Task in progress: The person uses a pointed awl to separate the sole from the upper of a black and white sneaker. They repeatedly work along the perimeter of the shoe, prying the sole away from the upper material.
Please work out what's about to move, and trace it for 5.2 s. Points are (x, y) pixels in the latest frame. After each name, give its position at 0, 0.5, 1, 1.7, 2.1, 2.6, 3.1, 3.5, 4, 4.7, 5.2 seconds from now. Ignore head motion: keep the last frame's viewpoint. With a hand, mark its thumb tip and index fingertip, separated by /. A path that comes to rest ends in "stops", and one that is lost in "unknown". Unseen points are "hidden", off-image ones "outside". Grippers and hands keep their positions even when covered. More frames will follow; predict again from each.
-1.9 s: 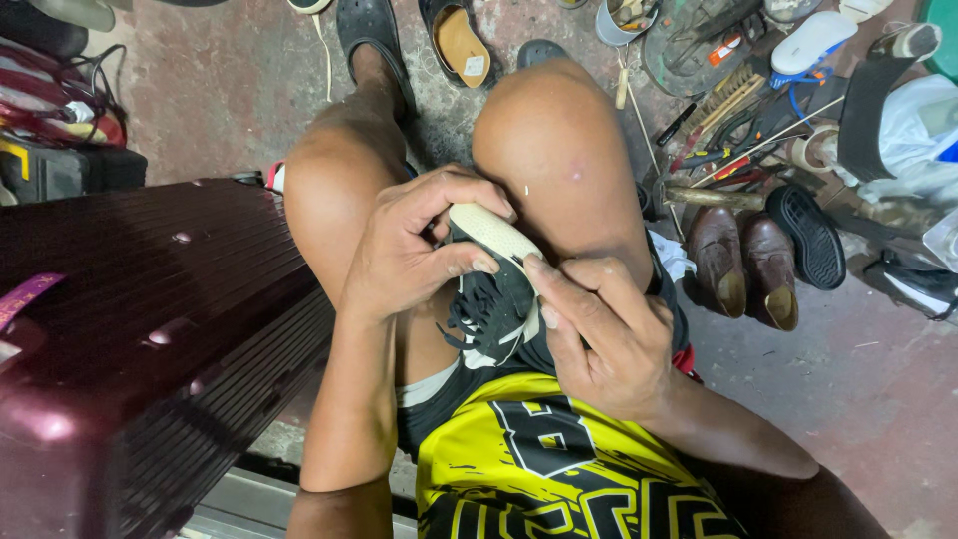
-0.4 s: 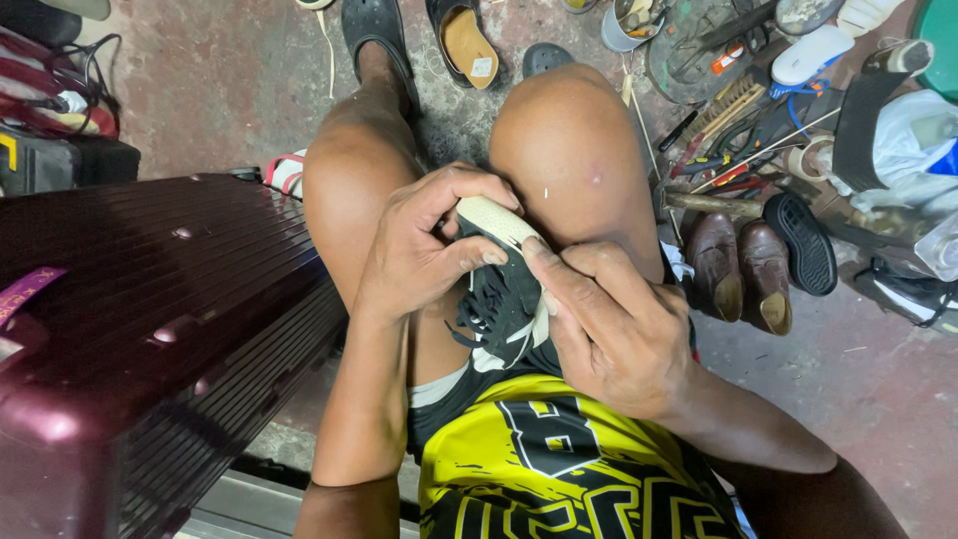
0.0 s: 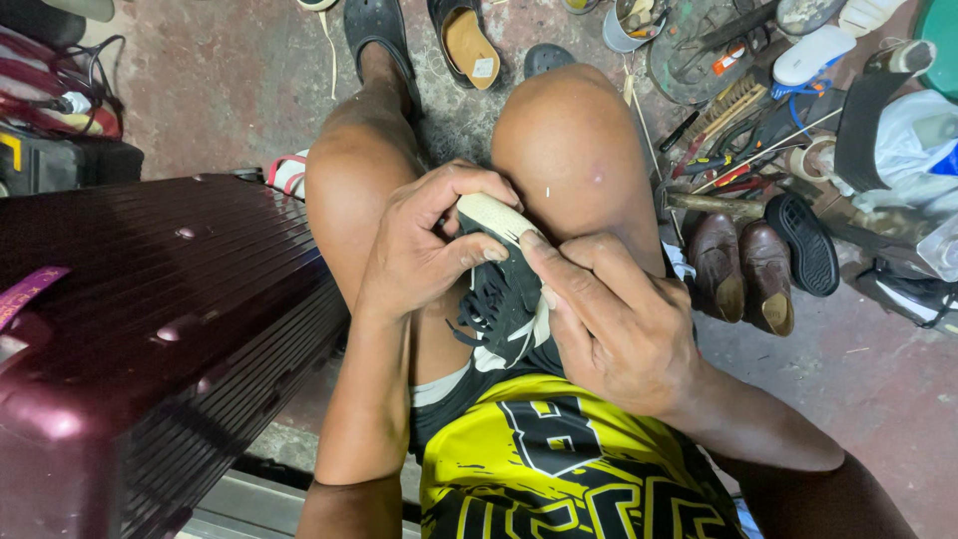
black and white sneaker: (498, 273) (507, 288) (524, 290) (525, 283) (525, 253) (499, 238) stops
wooden-handled awl: (548, 274) (579, 304) (611, 317) (654, 287) (611, 286) (593, 294) (582, 287) (581, 289) (582, 286) (571, 275) (560, 263)
left hand: (507, 248)/(504, 196) (523, 273)/(515, 216) (551, 279)/(545, 221) (549, 280)/(533, 214) (539, 285)/(528, 209) (525, 262)/(516, 176) (527, 258)/(517, 171) (533, 260)/(523, 171) (538, 260)/(522, 172) (539, 250)/(514, 167) (535, 243)/(512, 163)
right hand: (557, 287)/(535, 237) (579, 303)/(562, 273) (596, 298)/(590, 272) (635, 283)/(634, 246) (591, 283)/(589, 241) (581, 285)/(581, 251) (568, 281)/(565, 248) (580, 276)/(566, 247) (584, 285)/(566, 247) (571, 269)/(558, 232) (553, 262)/(550, 228)

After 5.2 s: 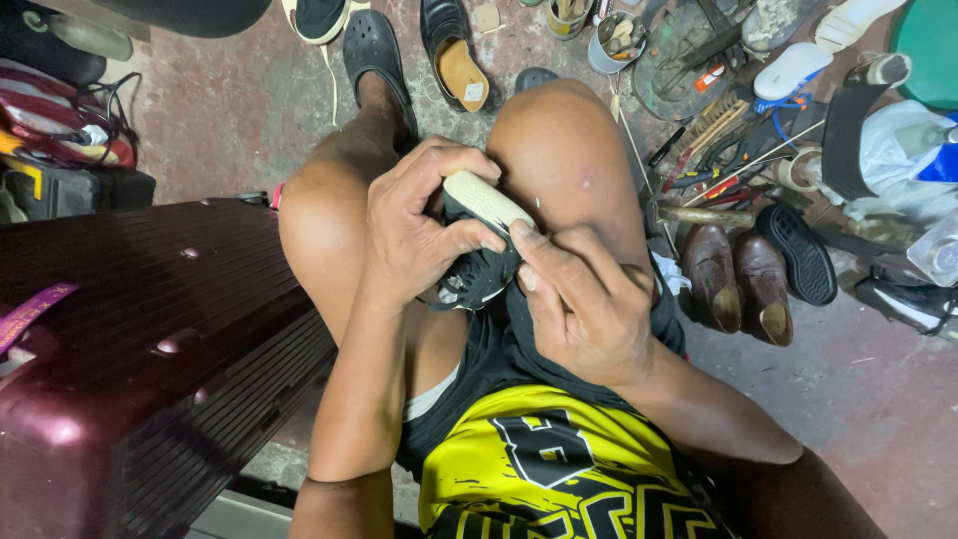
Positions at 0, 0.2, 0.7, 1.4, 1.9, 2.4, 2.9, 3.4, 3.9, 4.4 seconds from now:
wooden-handled awl: (536, 264) (546, 259) (569, 298) (563, 306) (558, 301) (550, 293) (537, 281) (572, 284) (561, 297) (555, 292)
left hand: (511, 245)/(489, 172) (516, 253)/(490, 180) (508, 278)/(479, 197) (509, 279)/(482, 199) (512, 278)/(483, 202) (514, 270)/(482, 195) (513, 261)/(482, 192) (515, 273)/(486, 186) (514, 277)/(485, 194) (524, 272)/(487, 195)
right hand: (530, 264)/(524, 230) (527, 256)/(541, 220) (552, 289)/(545, 254) (554, 297)/(537, 265) (556, 293)/(536, 261) (548, 286)/(528, 254) (531, 273)/(512, 240) (558, 274)/(543, 239) (562, 292)/(539, 259) (556, 292)/(534, 255)

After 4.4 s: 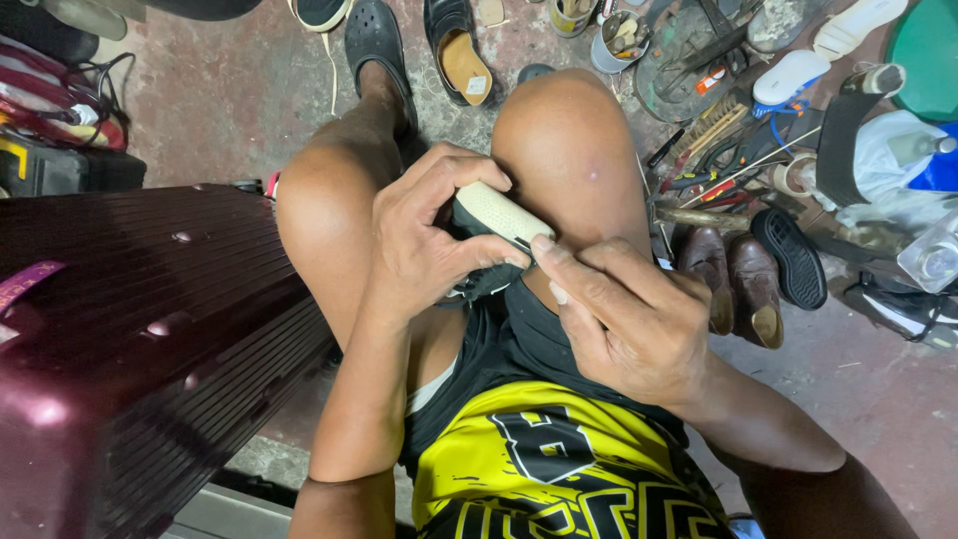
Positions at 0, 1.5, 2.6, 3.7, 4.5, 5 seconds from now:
black and white sneaker: (493, 235) (507, 217) (485, 215) (487, 213) (491, 219) (493, 221)
wooden-handled awl: (564, 277) (590, 247) (575, 285) (565, 275) (575, 289) (573, 286)
left hand: (532, 257)/(497, 179) (540, 253)/(521, 162) (539, 258)/(492, 144) (541, 255)/(491, 148) (540, 261)/(493, 152) (545, 262)/(492, 156)
right hand: (563, 278)/(545, 238) (556, 245)/(569, 206) (575, 280)/(563, 247) (548, 270)/(556, 245) (568, 283)/(562, 253) (568, 281)/(557, 250)

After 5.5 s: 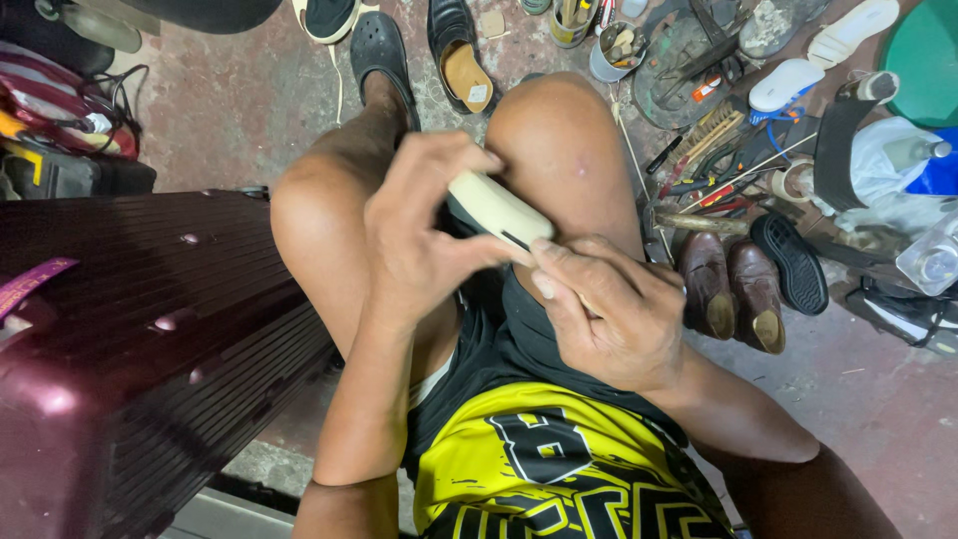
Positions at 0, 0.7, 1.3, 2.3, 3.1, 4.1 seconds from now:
black and white sneaker: (488, 216) (485, 220) (488, 223) (494, 225) (481, 177) (478, 183)
wooden-handled awl: (554, 275) (578, 290) (571, 291) (598, 260) (612, 244) (600, 291)
left hand: (536, 249)/(484, 160) (537, 258)/(483, 155) (534, 257)/(483, 161) (542, 253)/(491, 161) (547, 223)/(548, 144) (540, 231)/(520, 144)
right hand: (546, 268)/(544, 241) (572, 281)/(562, 250) (565, 285)/(554, 252) (552, 258)/(571, 209) (553, 258)/(596, 211) (597, 281)/(588, 253)

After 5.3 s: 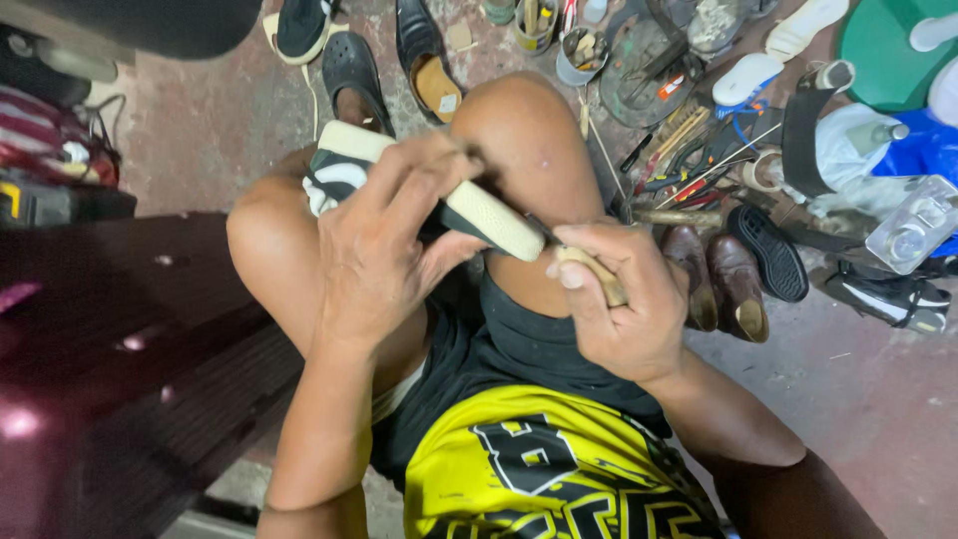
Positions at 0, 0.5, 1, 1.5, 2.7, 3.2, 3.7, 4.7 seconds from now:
black and white sneaker: (428, 190) (421, 193) (419, 197) (418, 197) (413, 199) (416, 200) (410, 206) (374, 214)
wooden-handled awl: (582, 264) (562, 298) (554, 292) (551, 286) (554, 296) (551, 297) (559, 290) (576, 259)
left hand: (496, 238)/(466, 159) (488, 245)/(442, 158) (497, 235)/(439, 158) (498, 235)/(439, 154) (498, 242)/(428, 158) (505, 243)/(433, 166) (497, 253)/(434, 168) (471, 244)/(424, 165)
right hand: (563, 258)/(569, 229) (556, 290)/(551, 260) (554, 289)/(543, 259) (547, 283)/(539, 255) (554, 300)/(545, 269) (550, 300)/(542, 271) (525, 283)/(529, 244) (542, 272)/(559, 226)

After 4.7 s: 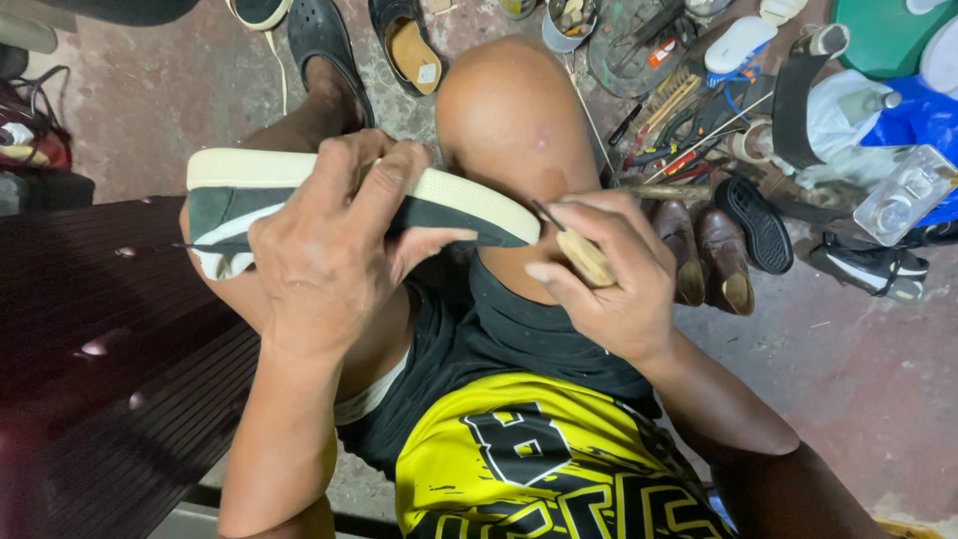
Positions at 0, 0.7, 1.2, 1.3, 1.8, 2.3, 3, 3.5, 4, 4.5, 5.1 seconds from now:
black and white sneaker: (362, 202) (363, 212) (364, 216) (362, 217) (364, 216) (365, 218) (363, 220) (362, 221) (357, 216) stops
wooden-handled awl: (576, 247) (562, 280) (555, 279) (552, 279) (547, 278) (544, 277) (542, 276) (539, 276) (541, 278) (537, 278) (529, 274)
left hand: (467, 233)/(416, 148) (471, 235)/(394, 171) (467, 235)/(394, 177) (466, 235)/(393, 177) (467, 235)/(391, 180) (465, 236)/(391, 184) (467, 236)/(392, 181) (463, 238)/(392, 186) (461, 262)/(388, 181) (462, 252)/(386, 187) (463, 251)/(389, 187)
right hand: (540, 261)/(558, 213) (559, 276)/(542, 248) (551, 272)/(536, 248) (549, 272)/(533, 248) (544, 270)/(531, 249) (540, 273)/(529, 252) (537, 275)/(528, 251) (533, 273)/(526, 252) (535, 279)/(526, 250) (534, 277)/(522, 249) (524, 276)/(515, 246)

